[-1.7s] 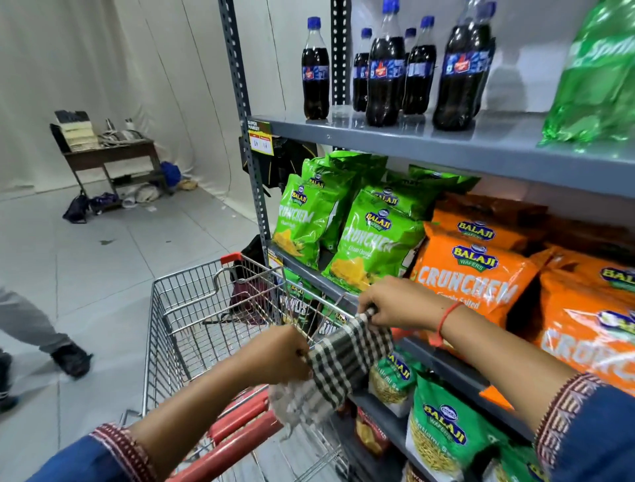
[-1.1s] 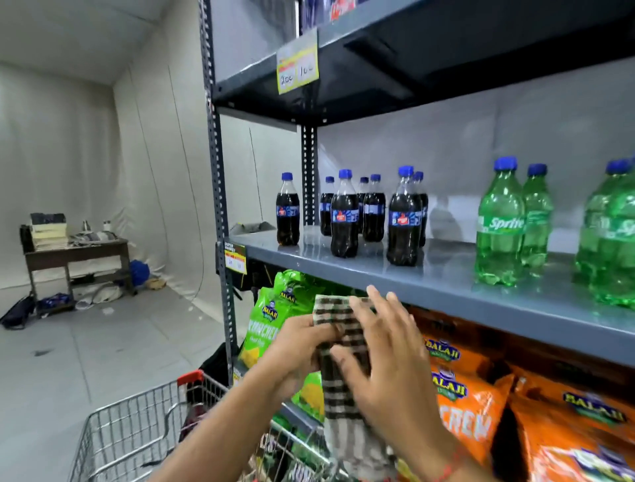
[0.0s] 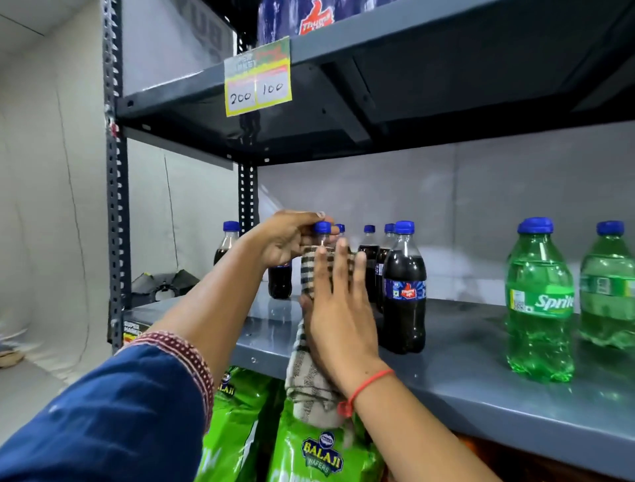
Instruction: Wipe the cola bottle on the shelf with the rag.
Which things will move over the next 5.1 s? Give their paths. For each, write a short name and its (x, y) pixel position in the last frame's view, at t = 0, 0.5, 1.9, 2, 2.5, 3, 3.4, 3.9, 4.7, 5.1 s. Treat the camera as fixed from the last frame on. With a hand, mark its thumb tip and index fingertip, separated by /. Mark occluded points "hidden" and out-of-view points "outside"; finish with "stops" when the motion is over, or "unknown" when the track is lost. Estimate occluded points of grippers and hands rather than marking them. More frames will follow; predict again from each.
black and white checkered rag: (313, 343) (306, 351) (335, 363) (344, 357) (343, 353) (325, 338) (322, 389) (396, 391) (417, 370) (427, 360)
left hand: (323, 216)/(331, 225) (322, 219)/(333, 227) (322, 219)/(333, 228) (322, 218)/(333, 228) (321, 218)/(332, 228) (323, 219)/(332, 229) (321, 219)/(330, 227) (366, 163)/(364, 176) (410, 215)/(417, 227) (412, 214)/(417, 227)
right hand: (300, 290)/(327, 239) (298, 293)/(302, 244) (298, 308)/(277, 284) (302, 306)/(278, 286) (304, 311)/(279, 293) (305, 289)/(303, 243) (300, 348)/(292, 317) (395, 330)/(375, 284) (397, 299)/(365, 276) (400, 294)/(372, 266)

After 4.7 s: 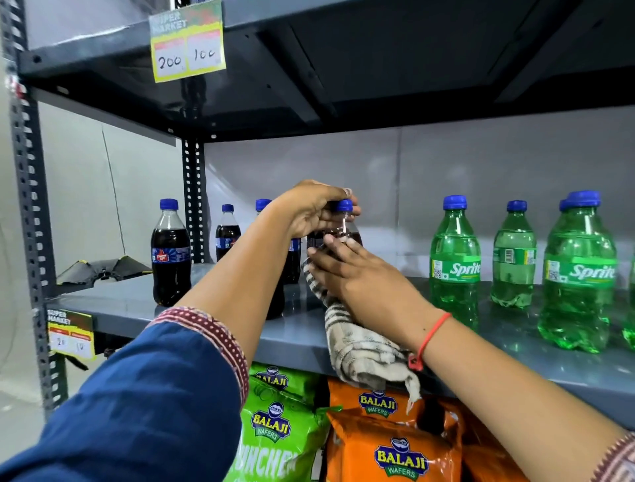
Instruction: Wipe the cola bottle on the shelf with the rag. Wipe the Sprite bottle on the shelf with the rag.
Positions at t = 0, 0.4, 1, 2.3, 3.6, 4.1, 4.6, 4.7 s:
black and white checkered rag: (352, 336) (361, 326) (354, 306) (461, 374) (476, 323) (503, 360) (544, 388) (556, 388)
left hand: (350, 193)/(356, 204) (352, 192)/(356, 204) (353, 193)/(358, 205) (382, 133)/(358, 168) (473, 194)/(474, 204) (479, 195)/(474, 202) (478, 179)/(466, 203) (497, 218)/(456, 255)
right hand: (336, 272)/(306, 251) (339, 268)/(313, 242) (331, 269)/(325, 224) (440, 315)/(395, 303) (451, 289)/(439, 245) (477, 324)/(448, 314) (526, 320)/(486, 307) (537, 313)/(501, 295)

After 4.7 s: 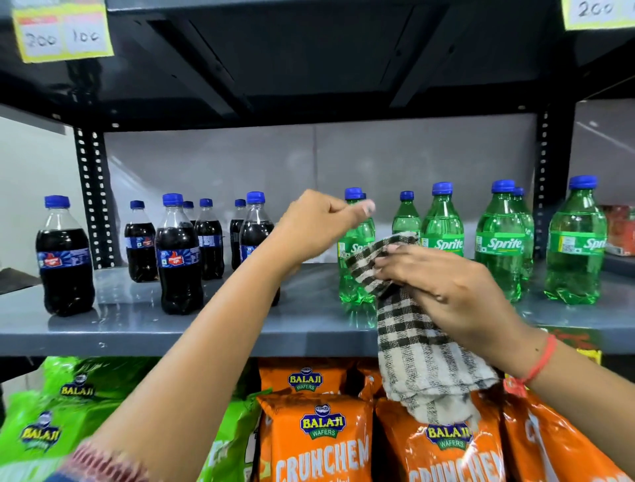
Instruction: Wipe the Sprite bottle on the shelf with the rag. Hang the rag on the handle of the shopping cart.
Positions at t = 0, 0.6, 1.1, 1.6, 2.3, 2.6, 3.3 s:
black and white checkered rag: (417, 333) (343, 434) outside outside outside outside outside
left hand: (374, 205)/(348, 237) (320, 353)/(338, 331) outside outside unknown
right hand: (406, 278)/(380, 267) (337, 343)/(338, 336) outside outside outside outside outside

